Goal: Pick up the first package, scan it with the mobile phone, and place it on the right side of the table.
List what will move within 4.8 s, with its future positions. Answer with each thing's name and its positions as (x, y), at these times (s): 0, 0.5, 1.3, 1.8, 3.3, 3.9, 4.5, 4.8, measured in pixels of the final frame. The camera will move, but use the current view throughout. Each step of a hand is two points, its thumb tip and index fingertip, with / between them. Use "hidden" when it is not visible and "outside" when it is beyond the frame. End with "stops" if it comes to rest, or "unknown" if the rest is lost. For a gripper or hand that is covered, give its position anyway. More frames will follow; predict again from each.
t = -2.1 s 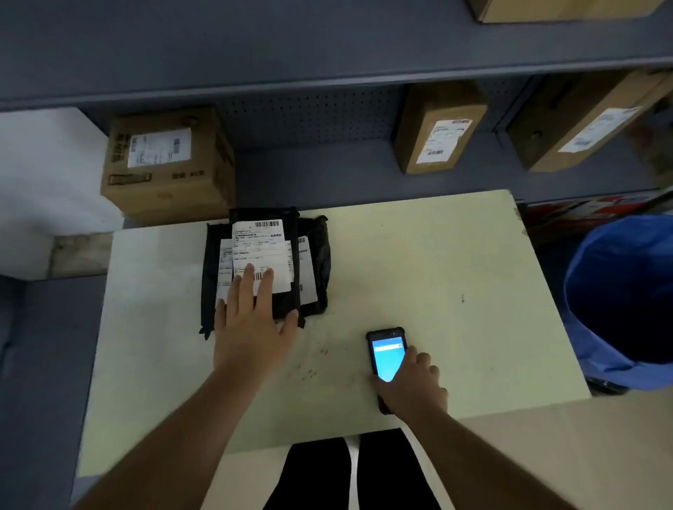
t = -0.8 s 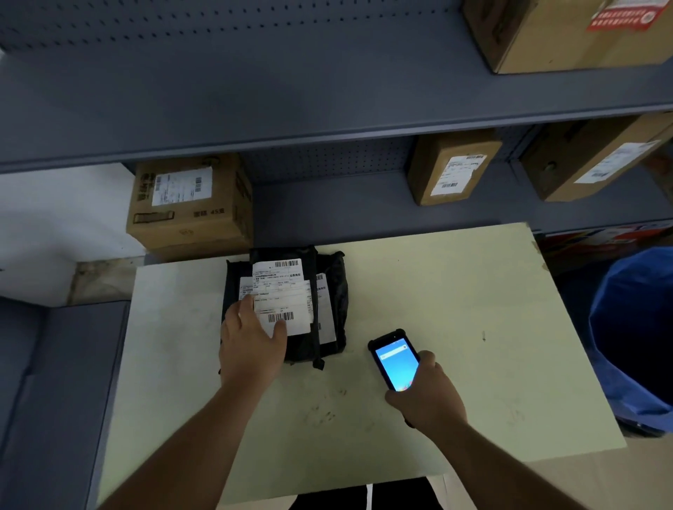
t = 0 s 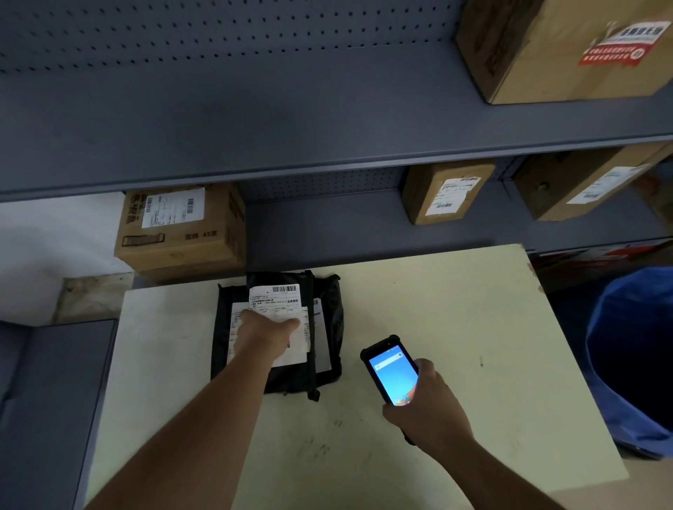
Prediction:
black mobile phone: (400, 385) (412, 386) (414, 387) (395, 395) (436, 393) (506, 378) (533, 368) (546, 365)
black package with overlapping white labels: (281, 331) (298, 328) (310, 305) (291, 288) (325, 308) (401, 317) (438, 315) (447, 312)
left hand: (300, 320)/(261, 318) (315, 321)/(273, 307) (312, 291)/(292, 276) (292, 282)/(271, 261) (323, 295)/(309, 281) (401, 299)/(394, 298) (438, 300)/(437, 306) (449, 295)/(446, 305)
right hand: (388, 415)/(405, 373) (401, 415)/(416, 373) (407, 418)/(428, 381) (379, 430)/(403, 385) (426, 424)/(444, 382) (498, 404)/(513, 374) (529, 386)/(534, 352) (536, 383)/(552, 350)

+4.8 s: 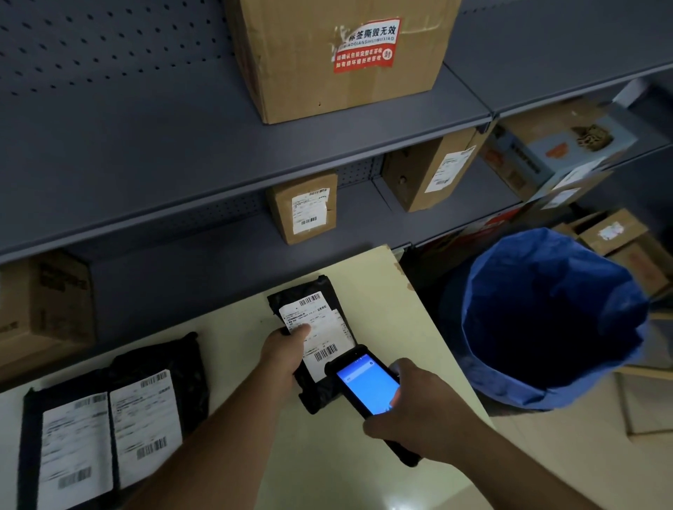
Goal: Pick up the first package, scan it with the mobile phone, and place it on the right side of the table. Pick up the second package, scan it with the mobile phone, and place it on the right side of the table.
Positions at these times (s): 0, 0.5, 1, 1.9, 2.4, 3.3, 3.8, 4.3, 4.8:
black mobile phone: (377, 399) (336, 409) (240, 450) (256, 448) (272, 441) outside outside outside outside
crumpled black package with white label: (154, 416) (154, 416) (154, 416) (181, 410) (197, 403) (103, 414) outside outside (4, 433)
left hand: (309, 326)/(311, 336) (269, 347)/(255, 347) (147, 406)/(105, 408) (205, 401)/(154, 406) (214, 403)/(167, 387) (101, 415)/(89, 405) outside outside outside
right hand: (368, 424)/(386, 376) (328, 440)/(344, 393) (230, 488)/(255, 435) (243, 485)/(268, 434) (261, 473)/(284, 429) outside/(213, 495) outside outside outside

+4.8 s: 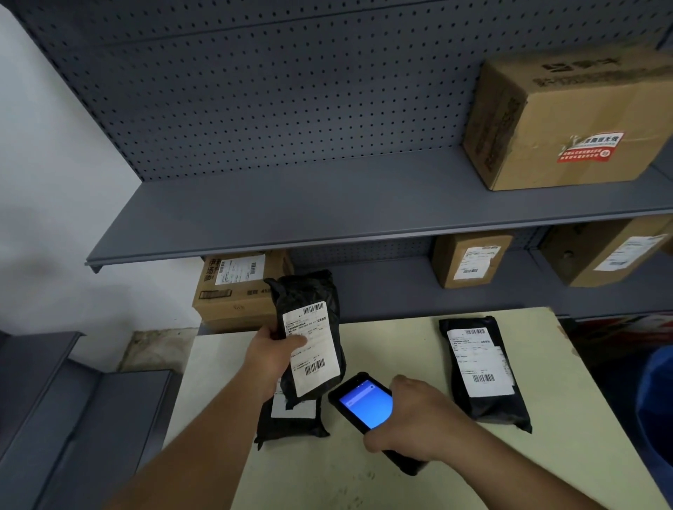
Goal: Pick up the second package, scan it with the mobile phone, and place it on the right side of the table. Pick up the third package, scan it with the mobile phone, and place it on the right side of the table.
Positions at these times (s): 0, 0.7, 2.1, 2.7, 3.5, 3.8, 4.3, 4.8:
black mobile phone: (377, 417) (459, 407) (477, 415) (388, 417) (371, 420) (369, 416) (389, 417) (402, 431)
crumpled black package with white label: (308, 339) (383, 363) (423, 371) stops
flat black package with white label: (291, 393) (291, 393) (291, 393) (291, 393) (301, 383) (305, 380) (318, 379) (323, 376)
left hand: (305, 341)/(295, 331) (379, 360)/(371, 355) (395, 364)/(378, 369) (293, 369)/(291, 360) (316, 372)/(281, 378) (323, 373)/(283, 372) (322, 370)/(308, 376) (327, 365)/(309, 363)
right hand: (366, 440)/(390, 411) (450, 426)/(472, 406) (473, 437)/(488, 415) (382, 438)/(399, 414) (361, 436)/(381, 413) (360, 432)/(378, 410) (382, 434)/(399, 414) (394, 450)/(413, 427)

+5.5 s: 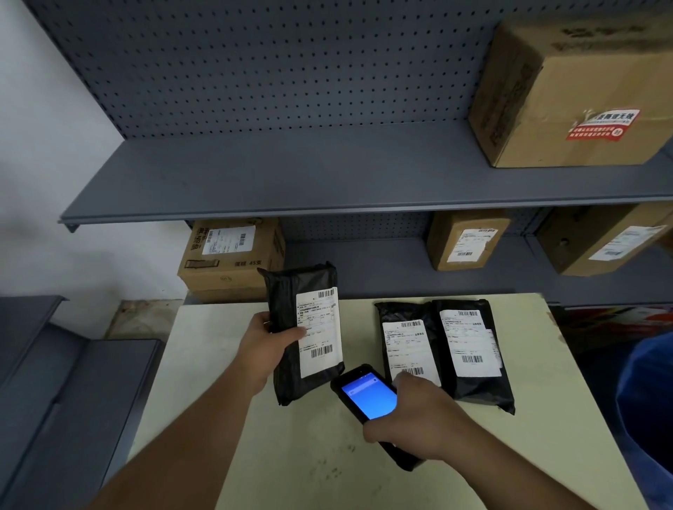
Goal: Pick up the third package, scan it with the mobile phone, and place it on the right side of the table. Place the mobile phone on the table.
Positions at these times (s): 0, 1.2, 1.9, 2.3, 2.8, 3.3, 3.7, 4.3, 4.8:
black mobile phone: (379, 411) (385, 408) (435, 407) (483, 402) (528, 409) (527, 414) (475, 414) (425, 447) (411, 474)
flat black package with white label: (306, 332) (313, 330) (355, 329) (408, 336) (450, 342) stops
left hand: (305, 331)/(283, 318) (311, 327)/(290, 315) (354, 319)/(332, 312) (402, 321)/(399, 323) (445, 326)/(440, 329) (439, 325)/(432, 330) (392, 334)/(376, 325) (321, 370)/(308, 362) (311, 387)/(300, 376)
right hand: (365, 431)/(390, 407) (374, 429)/(396, 402) (426, 428)/(447, 407) (477, 420)/(490, 402) (523, 425)/(536, 407) (521, 430)/(537, 415) (468, 436)/(489, 417) (408, 468)/(437, 438) (393, 492)/(425, 469)

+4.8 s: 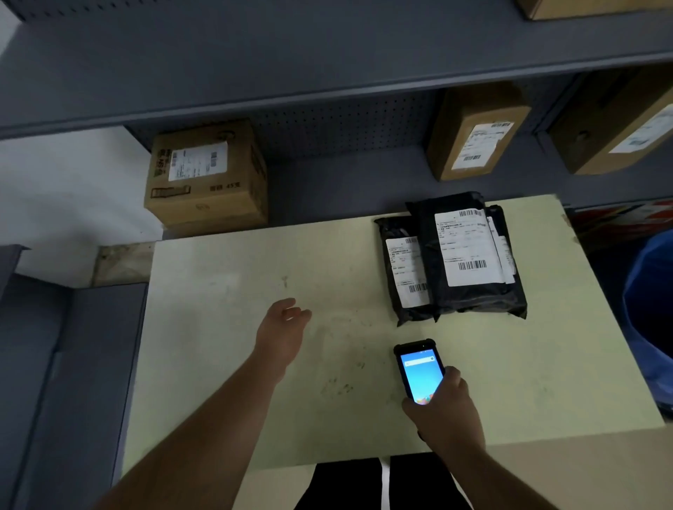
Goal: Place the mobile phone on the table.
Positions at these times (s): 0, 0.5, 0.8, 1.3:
left hand: (314, 314)/(300, 304) (307, 332)/(297, 320) (305, 337)/(295, 326) (304, 341)/(295, 329)

